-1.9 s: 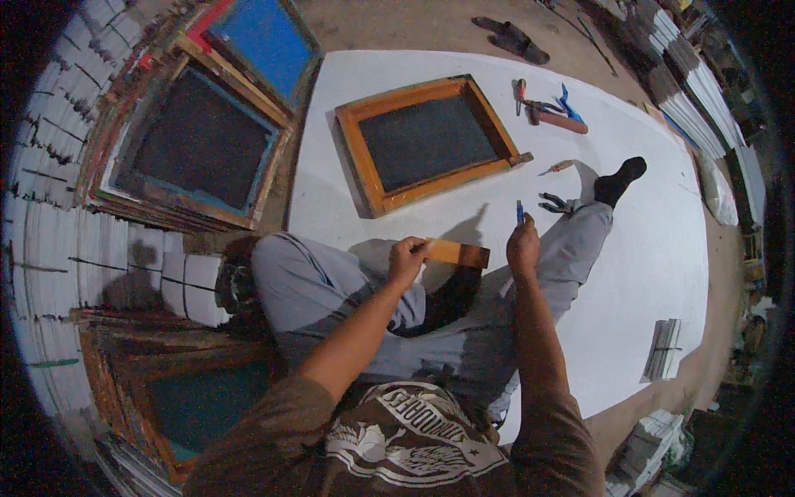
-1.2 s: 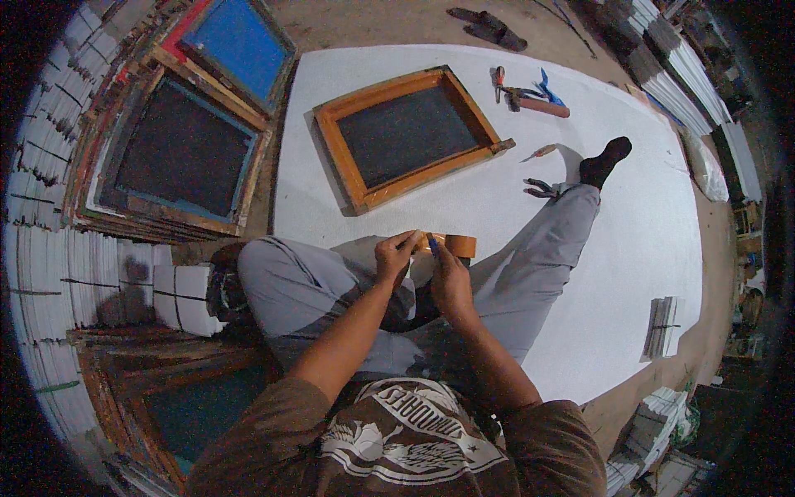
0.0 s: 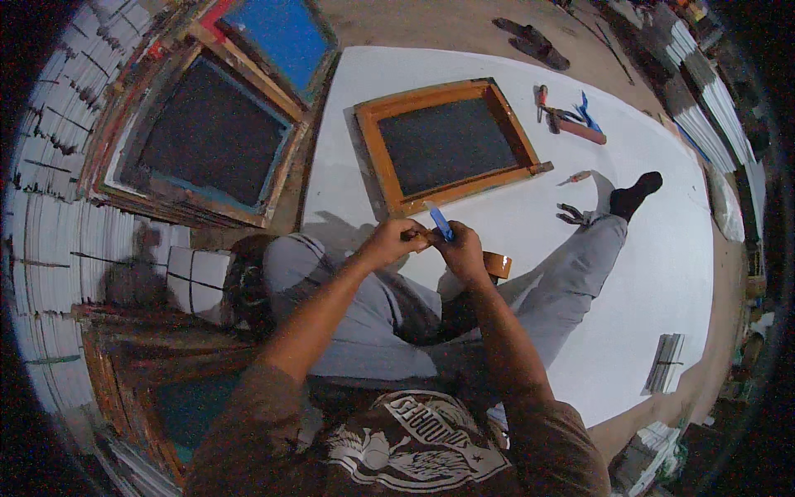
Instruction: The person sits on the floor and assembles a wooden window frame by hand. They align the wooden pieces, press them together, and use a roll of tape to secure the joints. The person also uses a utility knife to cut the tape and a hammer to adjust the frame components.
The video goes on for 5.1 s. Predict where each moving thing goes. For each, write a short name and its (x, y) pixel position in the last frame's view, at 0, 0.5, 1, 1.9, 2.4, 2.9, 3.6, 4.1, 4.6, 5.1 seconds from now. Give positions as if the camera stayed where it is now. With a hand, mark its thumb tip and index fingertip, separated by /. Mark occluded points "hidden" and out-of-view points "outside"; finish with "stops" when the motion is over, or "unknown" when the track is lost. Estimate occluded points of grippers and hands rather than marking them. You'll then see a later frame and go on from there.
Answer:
blue utility knife: (441, 224) (434, 211) (423, 202) (417, 199) (423, 193) (423, 194) (416, 197) stops
short strip of brown tape: (424, 234) (414, 224) (409, 213) stops
left hand: (425, 245)/(423, 237) (410, 226)/(404, 226) (402, 215)/(397, 217) (397, 212)/(393, 214) (397, 203)/(390, 210) (401, 206)/(392, 213) (398, 213)/(391, 213) (398, 216)/(391, 214) (392, 219)/(390, 210) (391, 222)/(386, 206)
right hand: (431, 237)/(439, 232) (422, 223)/(428, 227) (413, 216)/(419, 214) (416, 213)/(425, 206) (415, 211)/(423, 210) (417, 209)/(427, 207) (420, 215)/(428, 208) (420, 218)/(427, 205) (417, 215)/(426, 206) (414, 215)/(425, 208)

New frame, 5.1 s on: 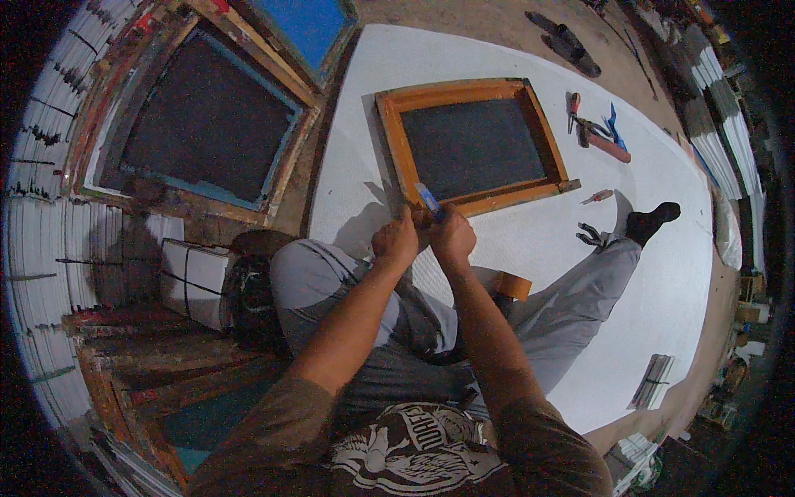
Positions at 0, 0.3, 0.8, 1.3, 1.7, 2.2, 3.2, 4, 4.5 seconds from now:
blue utility knife: (431, 203) (438, 202) (446, 204) (457, 208) (447, 209) (443, 207) (454, 202) (465, 236) (462, 238)
left hand: (408, 225)/(402, 207) (415, 217)/(400, 209) (417, 209)/(405, 219) (419, 219)/(405, 218) (416, 216)/(405, 220) (417, 209)/(409, 222) (418, 219)/(406, 224) (421, 224)/(415, 205) (426, 253)/(416, 203)
right hand: (432, 220)/(444, 212) (439, 220)/(452, 214) (433, 220)/(454, 220) (469, 214)/(469, 203) (462, 211)/(452, 203) (461, 204)/(446, 199) (466, 196)/(459, 187) (476, 247)/(475, 237) (474, 248)/(473, 238)

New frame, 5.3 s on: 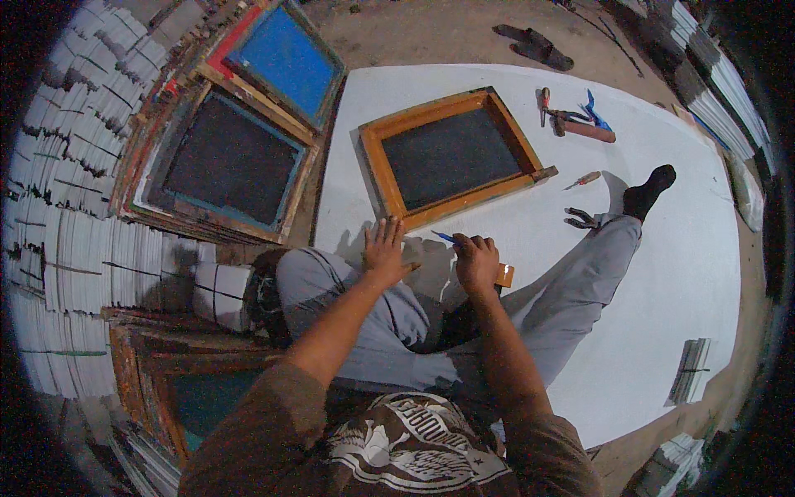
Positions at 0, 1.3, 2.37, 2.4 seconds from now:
orange wooden frame with dark mesh: (452, 158) (448, 164) (431, 150) (438, 150)
blue utility knife: (447, 237) (485, 216) (512, 197) (519, 198)
left hand: (415, 262)/(398, 222) (385, 240)/(393, 210) (343, 194)/(361, 212) (354, 191)/(373, 210)
right hand: (459, 248)/(458, 238) (461, 220)/(469, 224) (494, 204)/(501, 206) (504, 204)/(511, 206)

